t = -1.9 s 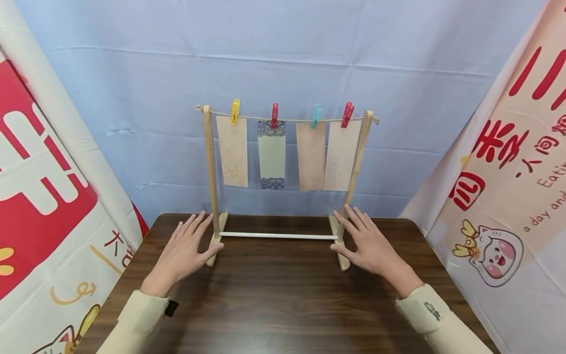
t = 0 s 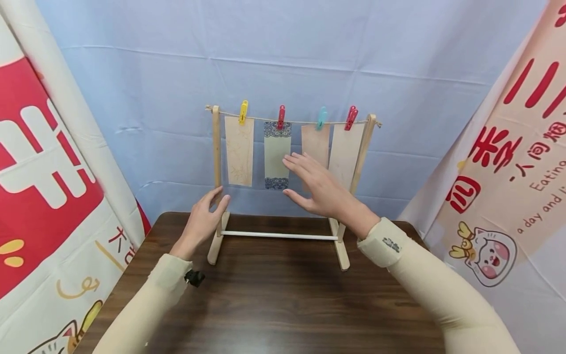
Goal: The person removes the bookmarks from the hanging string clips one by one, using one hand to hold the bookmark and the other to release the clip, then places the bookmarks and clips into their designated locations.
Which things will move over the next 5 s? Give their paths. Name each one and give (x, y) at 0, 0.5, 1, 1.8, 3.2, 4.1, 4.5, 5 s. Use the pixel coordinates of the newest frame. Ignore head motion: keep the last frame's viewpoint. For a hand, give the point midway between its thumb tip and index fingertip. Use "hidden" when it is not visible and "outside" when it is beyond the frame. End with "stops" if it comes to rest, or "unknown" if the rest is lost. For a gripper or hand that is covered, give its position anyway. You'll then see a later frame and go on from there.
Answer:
left hand: (233, 192) (235, 185) (237, 180) (240, 178) (236, 183) stops
right hand: (291, 177) (278, 160) (273, 145) (266, 125) (254, 108) (247, 106) stops

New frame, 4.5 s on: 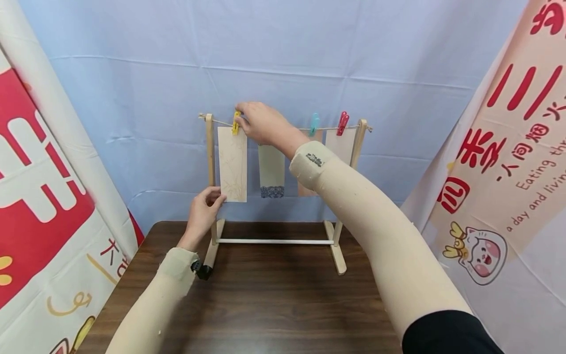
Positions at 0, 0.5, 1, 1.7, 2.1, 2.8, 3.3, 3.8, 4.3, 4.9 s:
cream paper bookmark: (233, 164) (233, 165) (232, 163) (232, 163) (231, 163) (231, 166) (230, 172) (227, 177) (224, 183) (218, 195)
yellow clothespin: (236, 123) (236, 123) (236, 123) (236, 122) (235, 121) (236, 121) (241, 122) (243, 130) (255, 141) (276, 157)
left hand: (232, 192) (232, 193) (230, 192) (228, 191) (227, 191) (227, 194) (227, 200) (226, 205) (222, 212) (216, 224)
right hand: (241, 115) (241, 117) (243, 121) (244, 119) (245, 117) (246, 118) (249, 123) (251, 130) (262, 141) (280, 159)

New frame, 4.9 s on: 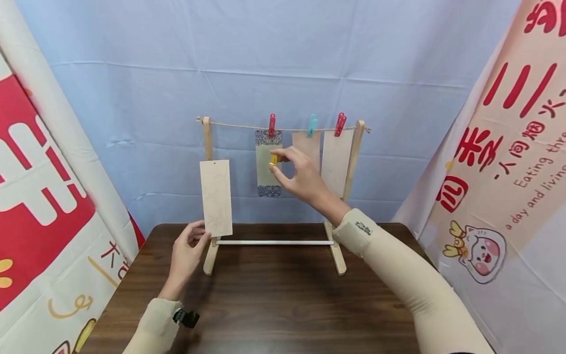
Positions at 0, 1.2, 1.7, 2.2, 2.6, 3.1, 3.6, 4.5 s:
cream paper bookmark: (217, 198) (210, 214) (206, 219) (197, 226) (193, 231) (189, 234) (186, 237) (184, 243)
yellow clothespin: (274, 159) (300, 190) (311, 201) (320, 213) (327, 219) (336, 226) (344, 235) (353, 244)
left hand: (215, 227) (209, 243) (203, 248) (194, 255) (190, 259) (186, 262) (183, 265) (180, 269)
right hand: (278, 160) (305, 189) (315, 201) (323, 211) (330, 219) (339, 227) (349, 234) (356, 241)

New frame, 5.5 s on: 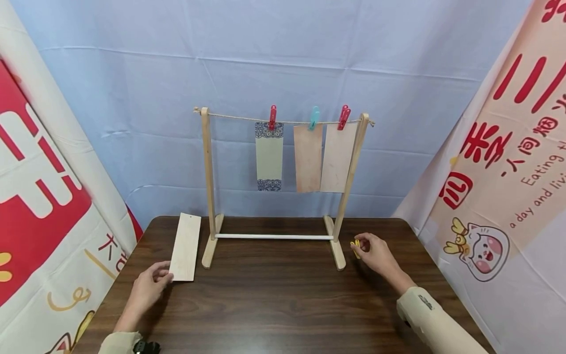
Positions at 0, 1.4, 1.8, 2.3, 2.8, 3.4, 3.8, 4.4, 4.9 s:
cream paper bookmark: (185, 248) (191, 253) (191, 254) (191, 258) (193, 256) (193, 259) (191, 261) (188, 272) (188, 272)
yellow clothespin: (356, 246) (358, 250) (359, 251) (359, 252) (359, 253) (358, 254) stops
left hand: (179, 268) (180, 270) (180, 270) (180, 272) (180, 272) (180, 272) (179, 271) (182, 263) (189, 254)
right hand: (360, 243) (360, 247) (360, 247) (360, 248) (360, 249) (360, 250) (361, 244) (358, 237) (354, 230)

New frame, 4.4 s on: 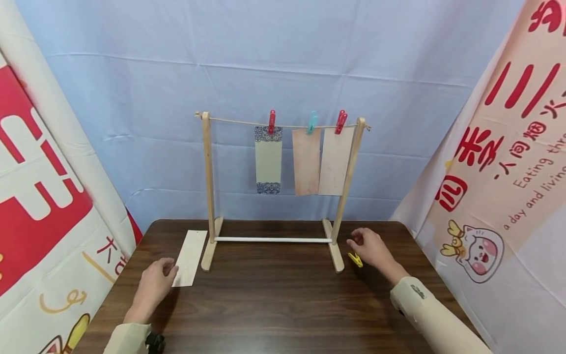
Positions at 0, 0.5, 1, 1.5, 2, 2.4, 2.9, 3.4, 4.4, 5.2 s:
left hand: (182, 265) (189, 256) (198, 247) (208, 238) (216, 234) (227, 229) (236, 222) (243, 217) (251, 207) (260, 199)
right hand: (356, 239) (352, 232) (344, 226) (336, 217) (331, 211) (326, 206) (319, 198) (313, 190) (300, 170) (295, 155)

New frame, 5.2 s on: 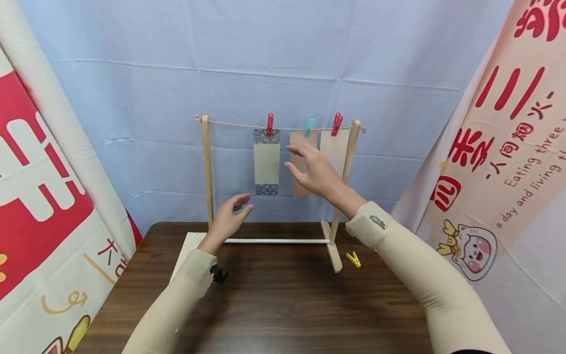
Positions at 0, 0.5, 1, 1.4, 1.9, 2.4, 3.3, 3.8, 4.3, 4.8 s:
right hand: (292, 156) (287, 145) (284, 133) (278, 125) (276, 123) (277, 119) (276, 121) (277, 124) stops

